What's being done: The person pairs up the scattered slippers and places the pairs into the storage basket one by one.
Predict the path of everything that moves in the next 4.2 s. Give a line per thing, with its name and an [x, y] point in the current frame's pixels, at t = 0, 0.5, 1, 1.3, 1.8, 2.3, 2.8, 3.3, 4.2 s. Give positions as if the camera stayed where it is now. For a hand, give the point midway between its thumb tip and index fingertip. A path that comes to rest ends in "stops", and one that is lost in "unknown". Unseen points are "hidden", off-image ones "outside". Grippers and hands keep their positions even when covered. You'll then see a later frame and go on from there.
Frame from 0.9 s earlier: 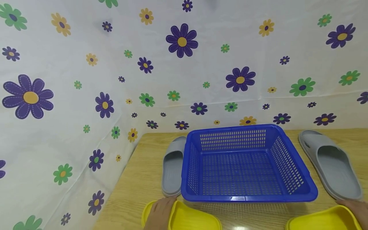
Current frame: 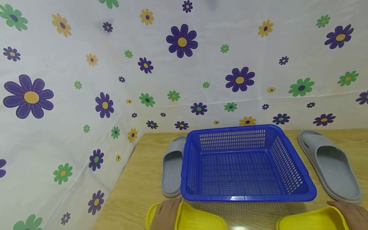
yellow slipper: [187, 220] [189, 221] [191, 221] [192, 221] [194, 222] [197, 224] [201, 223] [204, 223] [204, 224]
yellow slipper: [325, 222] [321, 222] [319, 222] [317, 223] [314, 224] [310, 224] [305, 224] stops
left hand: [179, 205] [182, 207] [182, 207] [183, 207] [186, 208] [188, 209] [189, 204] [193, 204] [194, 211]
right hand: [307, 211] [304, 212] [301, 213] [298, 215] [294, 213] [291, 216] [286, 214] [282, 214] [285, 216]

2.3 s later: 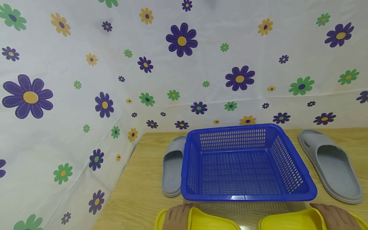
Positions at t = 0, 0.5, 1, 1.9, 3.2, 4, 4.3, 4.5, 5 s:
yellow slipper: [311, 224] [305, 223] [302, 223] [305, 223] [310, 225] stops
right hand: [291, 215] [287, 213] [283, 214] [285, 216] [292, 215] [289, 217] [287, 216] [288, 218] [290, 214]

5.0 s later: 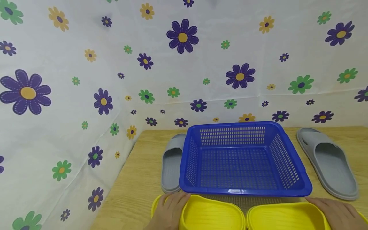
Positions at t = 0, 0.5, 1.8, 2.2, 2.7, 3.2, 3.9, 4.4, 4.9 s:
yellow slipper: [198, 213] [197, 211] [197, 201] [196, 194] [196, 192] [196, 191] [202, 191] [202, 191] [205, 192]
yellow slipper: [308, 219] [310, 217] hidden [313, 200] [313, 197] [311, 193] [308, 190] [305, 188] [300, 186]
left hand: [182, 205] [182, 203] [186, 195] [185, 190] [186, 187] [188, 186] [192, 186] [194, 185] [197, 186]
right hand: [289, 211] [294, 206] unknown

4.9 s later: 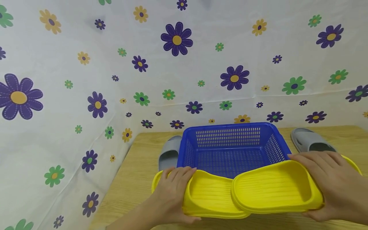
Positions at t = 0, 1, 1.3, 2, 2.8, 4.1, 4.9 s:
yellow slipper: [201, 194] [205, 197] [207, 197] [209, 194] [210, 190] [208, 191] [212, 191]
yellow slipper: [294, 187] [283, 186] [278, 187] [272, 184] [267, 178] [257, 183] [254, 186]
left hand: [192, 188] [195, 192] [198, 192] [202, 188] [209, 181] [208, 184] [213, 186]
right hand: [279, 181] [268, 181] [263, 181] [258, 176] [253, 171] [251, 182] [251, 180]

